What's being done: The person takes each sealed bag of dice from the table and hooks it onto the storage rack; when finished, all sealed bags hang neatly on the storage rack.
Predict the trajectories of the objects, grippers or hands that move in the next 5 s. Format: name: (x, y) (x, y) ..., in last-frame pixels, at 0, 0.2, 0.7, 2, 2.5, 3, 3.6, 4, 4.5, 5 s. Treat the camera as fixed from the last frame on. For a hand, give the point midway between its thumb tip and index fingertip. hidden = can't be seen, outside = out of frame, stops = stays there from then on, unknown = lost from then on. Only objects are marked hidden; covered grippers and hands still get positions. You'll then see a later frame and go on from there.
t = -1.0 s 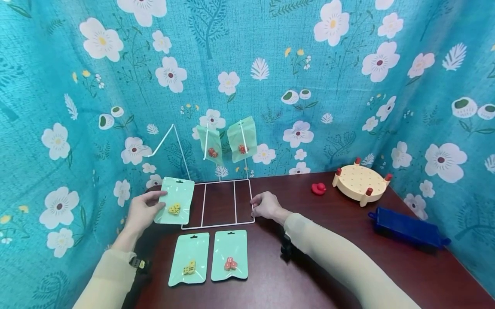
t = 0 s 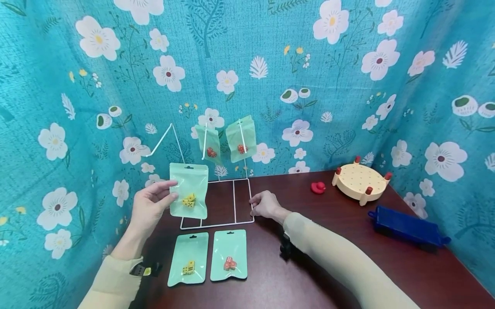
green sealed bag of yellow dice: (189, 191) (192, 189) (200, 183) (207, 169) (207, 160) (207, 153) (207, 152) stops
left hand: (180, 188) (184, 188) (191, 183) (200, 169) (201, 159) (201, 153) (202, 151) (201, 154) (195, 178) (196, 240)

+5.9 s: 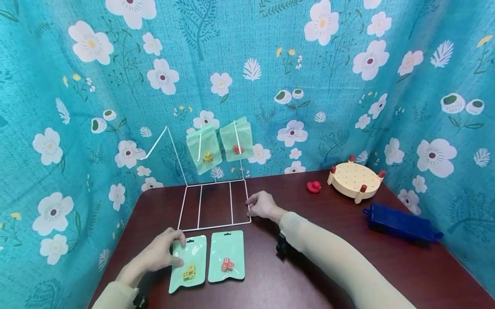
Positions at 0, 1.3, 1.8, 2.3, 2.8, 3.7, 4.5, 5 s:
green sealed bag of yellow dice: (189, 263) (181, 234) (171, 225) (162, 213) (153, 200) (148, 180) (156, 174) (161, 165)
left hand: (187, 256) (177, 220) (165, 212) (152, 201) (142, 187) (136, 165) (146, 158) (154, 151)

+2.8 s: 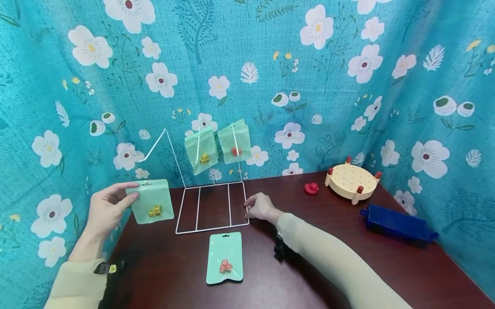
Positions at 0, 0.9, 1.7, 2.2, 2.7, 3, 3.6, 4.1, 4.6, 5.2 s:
green sealed bag of yellow dice: (152, 202) (147, 182) (155, 175) (160, 167) (159, 162) (161, 159) (165, 155) (168, 149) stops
left hand: (141, 189) (135, 166) (145, 160) (152, 153) (150, 147) (151, 143) (155, 146) (143, 171) (189, 230) (219, 248)

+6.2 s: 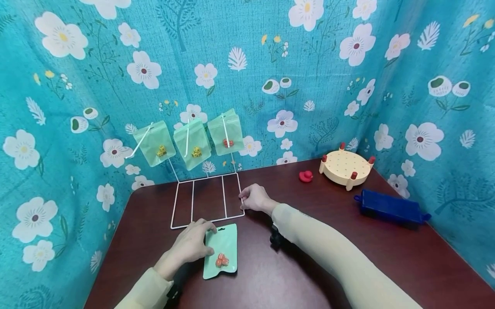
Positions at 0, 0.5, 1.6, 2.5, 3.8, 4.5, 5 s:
green sealed bag of red dice: (220, 251) (220, 253) (210, 232) (170, 214) (138, 178) (144, 171) (148, 163)
left hand: (218, 243) (215, 240) (200, 222) (156, 203) (117, 165) (126, 159) (131, 151)

